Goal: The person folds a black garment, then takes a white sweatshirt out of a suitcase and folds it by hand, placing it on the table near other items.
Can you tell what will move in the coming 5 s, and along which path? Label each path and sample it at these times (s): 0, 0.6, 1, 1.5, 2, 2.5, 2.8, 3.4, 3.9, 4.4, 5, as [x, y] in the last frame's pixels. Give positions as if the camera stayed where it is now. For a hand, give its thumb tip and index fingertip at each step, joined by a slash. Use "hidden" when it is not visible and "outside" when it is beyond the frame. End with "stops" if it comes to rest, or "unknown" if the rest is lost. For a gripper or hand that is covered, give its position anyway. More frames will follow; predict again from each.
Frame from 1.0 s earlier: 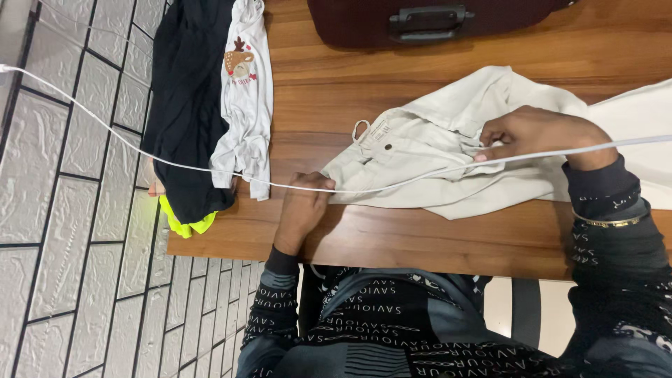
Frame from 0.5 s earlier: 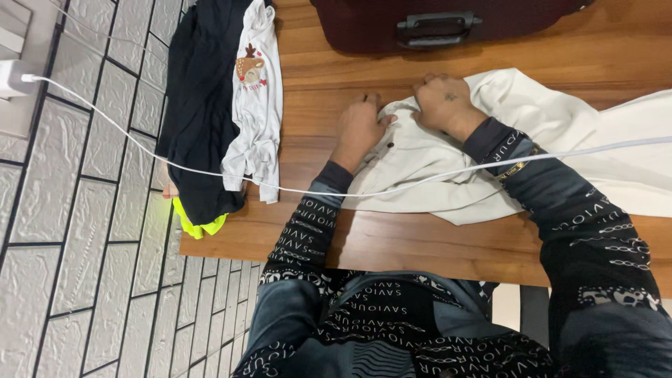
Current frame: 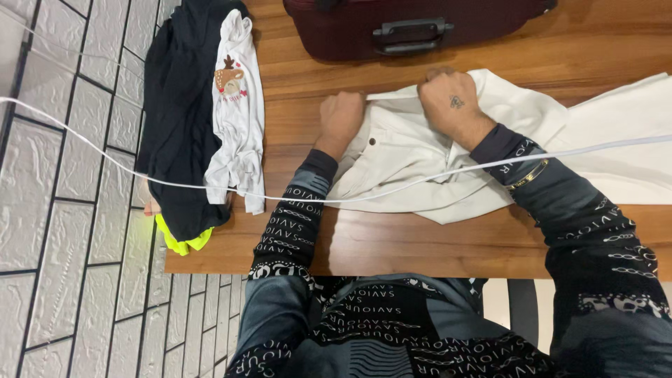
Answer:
cream trousers: [504, 147] [499, 145] [499, 145] [493, 138] [492, 131] [491, 135] [485, 134] [471, 141] [476, 136] [485, 123] [478, 109]
left hand: [363, 99]/[359, 103] [323, 104]/[325, 107] [325, 111]/[321, 109] [303, 127]/[298, 123] [322, 111]/[323, 115] [311, 111]/[315, 124] [298, 105]/[296, 117] [317, 140]/[285, 121] [341, 156]/[338, 126] [279, 122]/[271, 102] [342, 98]/[315, 41]
right hand: [432, 96]/[431, 94] [507, 77]/[497, 71] [529, 76]/[515, 70] [589, 73]/[577, 60] [392, 126]/[378, 114] [357, 164]/[368, 161] [358, 200]/[369, 199] [464, 132]/[475, 113] [463, 129]/[466, 116] [578, 56]/[573, 36] [472, 81]/outside

